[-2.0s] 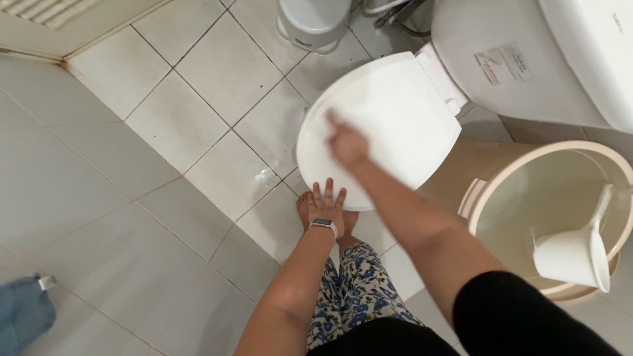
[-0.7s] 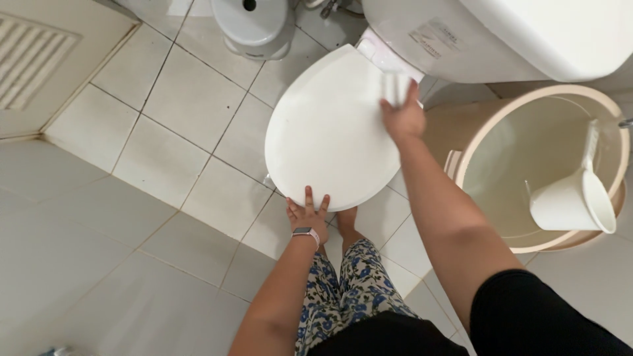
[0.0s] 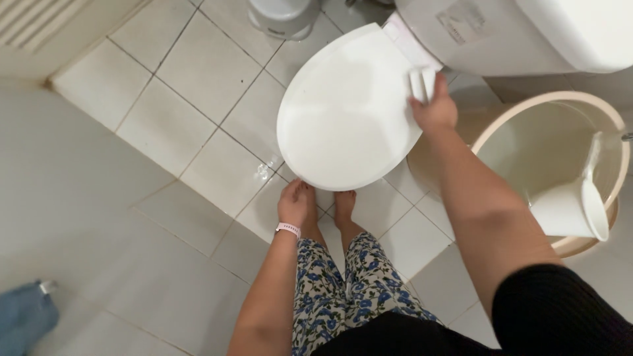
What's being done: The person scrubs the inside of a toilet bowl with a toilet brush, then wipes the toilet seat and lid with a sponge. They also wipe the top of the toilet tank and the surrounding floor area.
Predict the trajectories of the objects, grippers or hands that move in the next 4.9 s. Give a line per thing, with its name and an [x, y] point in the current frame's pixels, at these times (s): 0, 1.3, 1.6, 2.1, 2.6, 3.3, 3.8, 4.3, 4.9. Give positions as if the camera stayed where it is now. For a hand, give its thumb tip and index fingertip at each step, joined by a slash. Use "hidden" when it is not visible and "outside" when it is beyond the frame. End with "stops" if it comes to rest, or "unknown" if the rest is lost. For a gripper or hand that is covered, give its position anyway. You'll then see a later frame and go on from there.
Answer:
white hand scrub brush: [422, 85] [401, 147] [373, 156] [420, 101] [413, 147] [497, 180] [523, 182] [480, 162] [444, 157]
metal-handled toilet brush: hidden hidden hidden hidden outside outside outside [322, 26] [330, 23]
left hand: [303, 191]/[301, 180] [294, 168]/[284, 166] [289, 168]/[277, 166] [324, 176]/[305, 156] [355, 166]/[351, 147] outside outside [328, 30]/[325, 18] [319, 16]/[317, 17]
right hand: [411, 100]/[440, 72] [393, 162]/[412, 141] [365, 169]/[385, 150] [403, 116]/[431, 94] [405, 164]/[427, 133] [488, 199]/[507, 168] [517, 201]/[534, 167] [475, 179]/[491, 151] [437, 168]/[453, 151]

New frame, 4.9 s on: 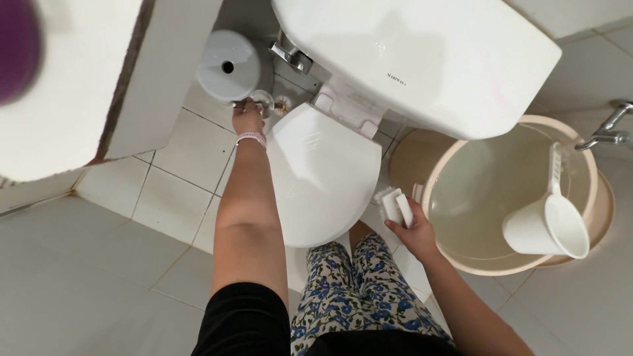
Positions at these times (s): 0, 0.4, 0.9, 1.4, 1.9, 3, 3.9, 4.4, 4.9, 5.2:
white hand scrub brush: [395, 208] [391, 202] [358, 184] [358, 159] [516, 189] [545, 143] [527, 36] [347, 47] [374, 41] [532, 47]
metal-handled toilet brush: [262, 104] [218, 89] [247, 101] hidden hidden hidden hidden hidden hidden hidden
purple cleaner bottle: [16, 44] [16, 44] [16, 44] outside [424, 203] [431, 126] hidden hidden hidden hidden
left hand: [249, 102]/[250, 102] [205, 106]/[217, 103] [228, 146]/[213, 141] [132, 16]/outside [449, 291]/[381, 195] [468, 238]/[375, 124] unknown
right hand: [387, 222]/[404, 199] [383, 217]/[395, 193] [345, 201]/[362, 171] [348, 192]/[381, 140] [499, 208]/[539, 164] [529, 163]/[579, 119] [498, 75]/[539, 13] [356, 77]/[352, 17] [377, 80]/[380, 17] [513, 74]/[561, 27]

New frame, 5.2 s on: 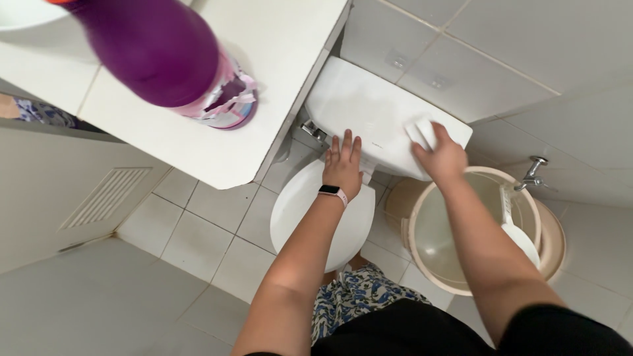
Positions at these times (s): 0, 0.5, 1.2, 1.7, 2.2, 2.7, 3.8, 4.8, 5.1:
white hand scrub brush: [421, 133] [370, 89] [323, 71] [302, 99] [381, 138] [444, 162] [412, 121] [492, 110] [416, 109]
left hand: [361, 173]/[357, 138] [353, 170]/[355, 137] [355, 171]/[350, 139] [313, 177]/[308, 149] [311, 170]/[304, 141] [355, 173]/[357, 150] [367, 176]/[355, 134] stops
right hand: [414, 146]/[434, 124] [371, 107]/[377, 79] [321, 88]/[323, 59] [308, 114]/[304, 85] [374, 151]/[393, 128] [431, 173]/[457, 155] [405, 128]/[394, 114] [481, 137]/[475, 116] [404, 114]/[392, 102]

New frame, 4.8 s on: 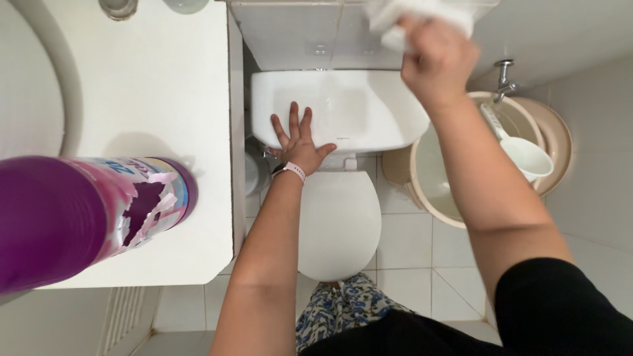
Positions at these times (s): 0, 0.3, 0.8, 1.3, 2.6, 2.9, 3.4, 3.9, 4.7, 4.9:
white hand scrub brush: [419, 20] [345, 59] [333, 73] [280, 92] [318, 145] [375, 143] [357, 159] [309, 168] [316, 158] [357, 175]
left hand: [334, 150]/[308, 111] [335, 151]/[309, 113] [337, 149]/[308, 109] [337, 149]/[303, 110] [303, 142]/[297, 120] [305, 145]/[301, 122] [319, 152]/[320, 138] [307, 133]/[305, 130] unknown
right hand: [424, 54]/[405, 34] [337, 71]/[317, 64] [338, 93]/[320, 73] [291, 111]/[287, 81] [309, 158]/[326, 148] [360, 149]/[386, 146] [347, 167]/[362, 164] [321, 176]/[317, 171] [313, 170]/[309, 162] [348, 184]/[359, 175]

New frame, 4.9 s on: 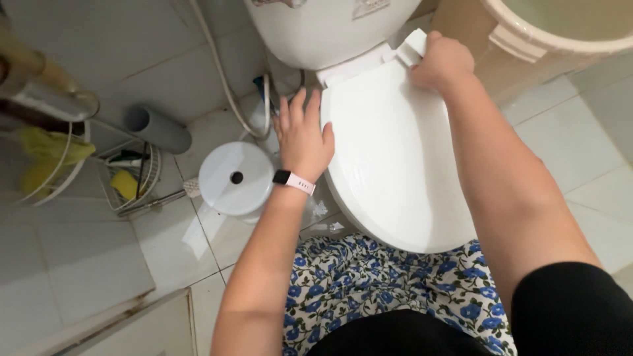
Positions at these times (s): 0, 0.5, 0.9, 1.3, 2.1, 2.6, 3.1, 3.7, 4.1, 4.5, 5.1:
white hand scrub brush: [413, 47] [410, 112] [459, 164] [388, 204] [501, 80] [356, 66] [361, 50] [338, 85] [418, 218] [353, 216] [438, 97]
white toilet lid: [401, 153] [401, 153] [401, 153] [401, 153] outside outside outside outside stops
left hand: [328, 120]/[314, 86] [328, 139]/[324, 120] [330, 139]/[322, 115] [332, 144]/[315, 117] [296, 40]/[321, 39] outside/[299, 12] [301, 18]/[292, 29] [310, 82]/[299, 67] [344, 164]/[336, 147] [330, 201]/[319, 188] [368, 210]/[357, 191]
right hand: [403, 71]/[417, 48] [403, 137]/[420, 117] [443, 194]/[460, 176] [396, 221]/[406, 208] [491, 93]/[532, 66] [365, 81]/[377, 42] [379, 57]/[365, 49] [338, 107]/[334, 92] [412, 226]/[403, 210] [363, 230]/[367, 205] [430, 121]/[435, 98]

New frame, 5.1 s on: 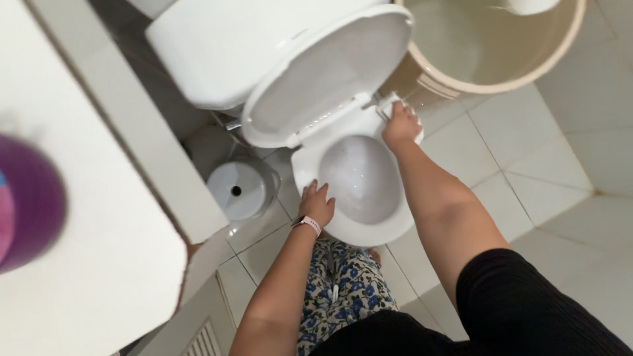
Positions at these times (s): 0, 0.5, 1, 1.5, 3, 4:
white hand scrub brush: [394, 109] [373, 115] [362, 116] [368, 123] [348, 134] [344, 125]
white toilet seat ring: [358, 178] [358, 178] [358, 178] [338, 177] [343, 84] [324, 74]
left hand: [332, 201]/[326, 186] [330, 198]/[324, 185] [315, 197]/[305, 186] [298, 189]/[288, 184] [319, 133]/[314, 131] [329, 109]/[289, 135]
right hand: [387, 129]/[391, 109] [362, 127]/[348, 120] [351, 127]/[340, 120] [363, 135]/[356, 119] [352, 119]/[366, 100] [340, 104]/[395, 79]

